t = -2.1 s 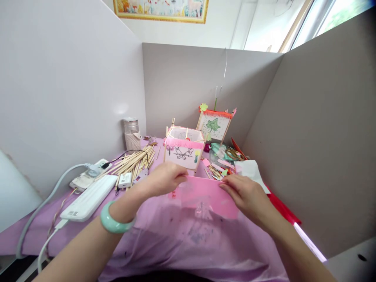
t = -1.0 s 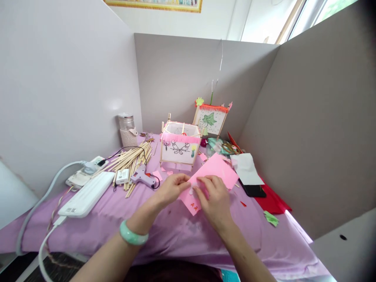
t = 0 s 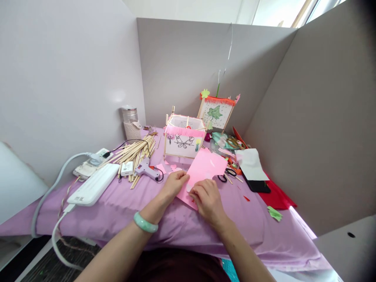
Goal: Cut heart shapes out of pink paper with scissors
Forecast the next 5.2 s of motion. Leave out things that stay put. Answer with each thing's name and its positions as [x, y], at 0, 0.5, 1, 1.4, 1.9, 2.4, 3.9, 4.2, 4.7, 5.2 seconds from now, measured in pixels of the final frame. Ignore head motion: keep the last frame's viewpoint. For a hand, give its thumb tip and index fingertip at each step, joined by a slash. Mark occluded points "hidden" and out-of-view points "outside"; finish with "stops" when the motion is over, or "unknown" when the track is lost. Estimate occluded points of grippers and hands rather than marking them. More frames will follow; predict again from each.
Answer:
pink paper sheet with cutouts: [203, 174] [204, 172] [203, 171] [204, 171] [206, 168] [202, 169] [202, 167] [195, 161] [201, 168] [199, 175]
pale pink paper strip: hidden hidden hidden hidden hidden hidden hidden hidden [206, 177] [206, 185]
left hand: [191, 177]/[187, 182] [194, 178]/[193, 184] [192, 178]/[190, 185] [194, 180]/[193, 187] [192, 175]/[191, 181] [197, 182]/[198, 184] [191, 175]/[187, 182] [185, 170]/[181, 177] [189, 177]/[187, 181] [195, 173]/[190, 180]
right hand: [192, 192]/[192, 196] [191, 191]/[190, 185] [193, 190]/[192, 194] [193, 188]/[193, 189] [201, 189]/[199, 186] [199, 187]/[199, 184] [198, 188]/[198, 192] [191, 198]/[190, 201] [210, 176]/[207, 171] [209, 176]/[207, 179]

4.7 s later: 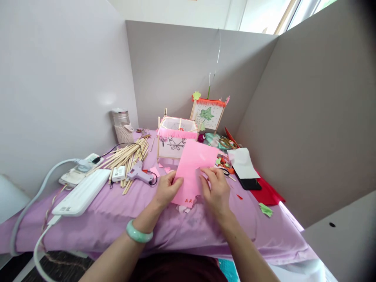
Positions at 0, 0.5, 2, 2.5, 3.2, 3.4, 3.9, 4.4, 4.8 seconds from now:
pink paper sheet with cutouts: [194, 169] [193, 177] [162, 148] [190, 153] [199, 192] [197, 188] [195, 199] stops
pale pink paper strip: [199, 179] [200, 186] [195, 210] [204, 197] hidden hidden hidden hidden hidden
left hand: [182, 179]/[181, 183] [188, 174]/[184, 182] [162, 147]/[161, 154] [180, 159]/[171, 174] [192, 199]/[195, 196] [191, 194]/[194, 192] [183, 181]/[180, 184] [177, 181]/[179, 184] [178, 185]/[177, 187]
right hand: [203, 177]/[200, 172] [202, 177]/[200, 180] [209, 199]/[209, 205] [211, 195]/[213, 197] [219, 203]/[217, 197] [215, 196]/[209, 193] [208, 183]/[209, 187] [205, 186]/[205, 187] [206, 189]/[205, 192]

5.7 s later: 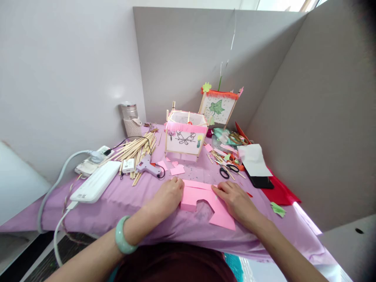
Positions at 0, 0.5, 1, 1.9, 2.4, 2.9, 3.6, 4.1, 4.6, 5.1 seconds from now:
pink paper sheet with cutouts: [203, 196] [201, 195] [207, 195] [204, 196] [203, 195] [204, 200] [203, 187] [203, 186] [202, 185] [199, 184]
left hand: [179, 192]/[182, 191] [192, 183]/[188, 182] [214, 209]/[208, 189] [187, 184]/[185, 187] [184, 182]/[187, 180] [185, 185]/[188, 185] [189, 192]/[186, 195] [189, 189]/[187, 193] [186, 185]/[185, 184] [180, 181]/[183, 179]
right hand: [219, 194]/[211, 189] [220, 195]/[211, 189] [216, 197]/[208, 189] [217, 196]/[218, 188] [214, 188]/[212, 185] [217, 189]/[217, 190] [217, 198]/[215, 202] [215, 197]/[212, 200] [216, 192]/[216, 194] [215, 191]/[213, 188]

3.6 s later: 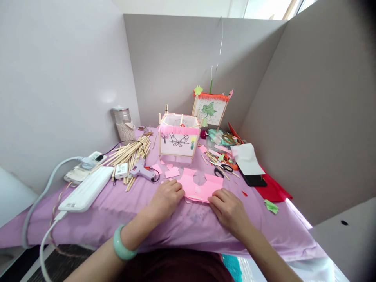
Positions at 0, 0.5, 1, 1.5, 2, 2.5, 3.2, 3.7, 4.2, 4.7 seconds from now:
pink paper sheet with cutouts: [198, 189] [198, 188] [197, 186] [194, 186] [193, 185] [197, 187] [201, 175] [201, 192] [198, 190] [195, 191]
left hand: [183, 194]/[181, 197] [183, 191]/[182, 195] [181, 188]/[180, 186] [175, 183]/[178, 181] [196, 204]/[194, 192] [188, 198]/[190, 193] [189, 170]/[191, 171] [182, 180]/[186, 183] [180, 179]/[183, 182] [178, 190]/[180, 189]
right hand: [212, 199]/[210, 203] [209, 198]/[207, 201] [210, 193]/[211, 195] [210, 192]/[208, 189] [207, 199]/[199, 193] [212, 199]/[208, 196] [214, 172]/[215, 176] [207, 185]/[209, 190] [209, 186]/[208, 188] [212, 194]/[206, 191]

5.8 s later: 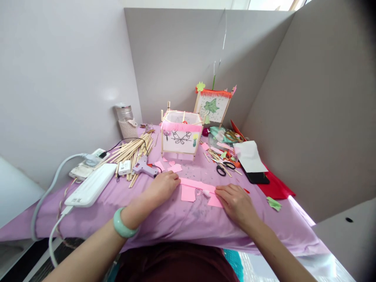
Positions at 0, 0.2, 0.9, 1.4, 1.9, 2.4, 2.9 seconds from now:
pink paper sheet with cutouts: [196, 187] [197, 187] [206, 178] [202, 176] [190, 169] [194, 170] [193, 170]
white paper tissue: [250, 157] [250, 157] [250, 157] [250, 157] [243, 154] [251, 126] [234, 130]
right hand: [218, 193]/[214, 194] [218, 192]/[215, 191] [234, 178]/[228, 168] [220, 164]/[221, 167] [247, 150]/[255, 144] [259, 130]/[266, 125] [243, 170]/[260, 161]

